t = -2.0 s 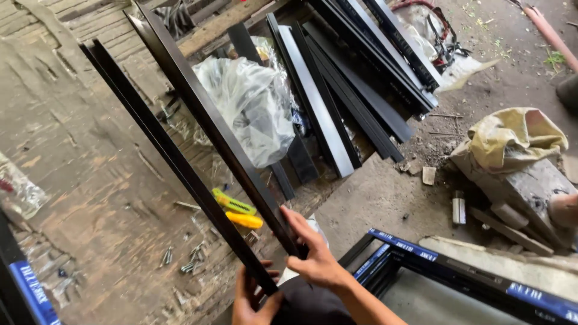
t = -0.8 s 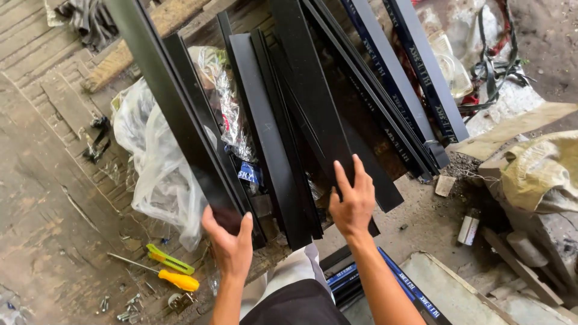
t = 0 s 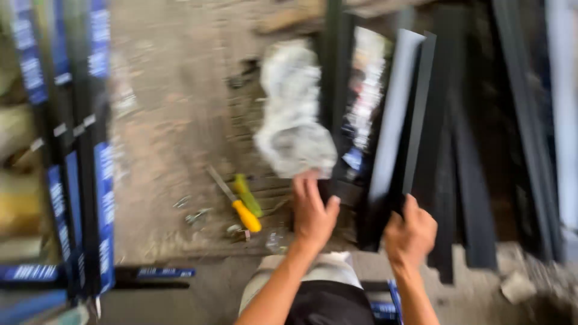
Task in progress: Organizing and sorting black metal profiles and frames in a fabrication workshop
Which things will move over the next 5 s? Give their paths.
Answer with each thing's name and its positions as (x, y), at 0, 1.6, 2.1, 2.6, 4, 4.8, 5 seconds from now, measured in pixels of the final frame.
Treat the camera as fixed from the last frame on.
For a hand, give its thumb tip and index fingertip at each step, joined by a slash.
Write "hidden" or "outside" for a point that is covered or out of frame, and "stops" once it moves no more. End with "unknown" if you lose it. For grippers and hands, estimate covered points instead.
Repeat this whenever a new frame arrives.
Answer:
narrow black metal profile: (417, 126) hidden hidden (156, 216) (154, 293) (126, 260) (116, 251)
long black profile with printed film: (126, 285) (126, 285) (126, 285) outside hidden hidden hidden
left hand: (336, 199)/(318, 173) (151, 286)/(149, 272) (143, 321)/outside outside unknown

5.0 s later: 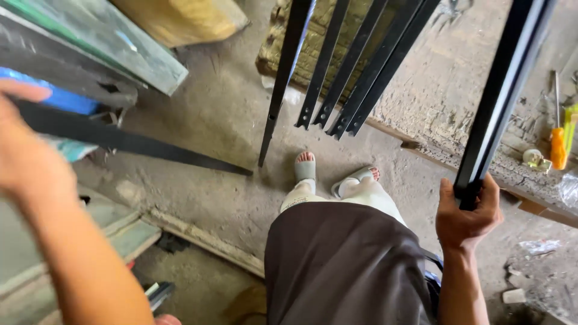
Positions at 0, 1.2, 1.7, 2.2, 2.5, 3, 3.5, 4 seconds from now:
narrow black metal profile: (499, 104) (550, 187) (531, 210) outside outside outside outside outside
long black profile with printed film: hidden (270, 37) (314, 59) stops
right hand: (446, 180)/(476, 175) (482, 251)/(510, 250) (484, 272)/(503, 272) (568, 253)/outside outside outside outside outside

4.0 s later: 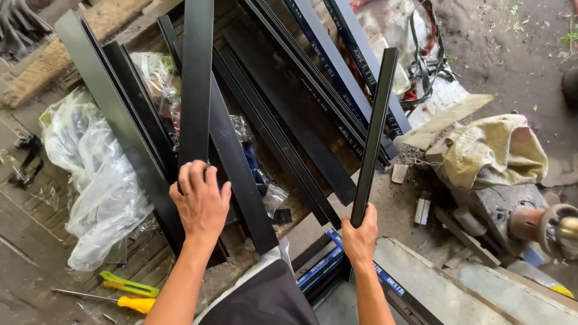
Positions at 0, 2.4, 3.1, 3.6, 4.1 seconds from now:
flat black metal profile: (196, 86) (29, 238) (30, 248) stops
narrow black metal profile: (373, 149) hidden hidden (17, 211) (98, 275)
left hand: (223, 182)/(214, 171) (110, 299)/(73, 307) (94, 314)/(60, 319) outside/(188, 276) (193, 275)/(181, 272)

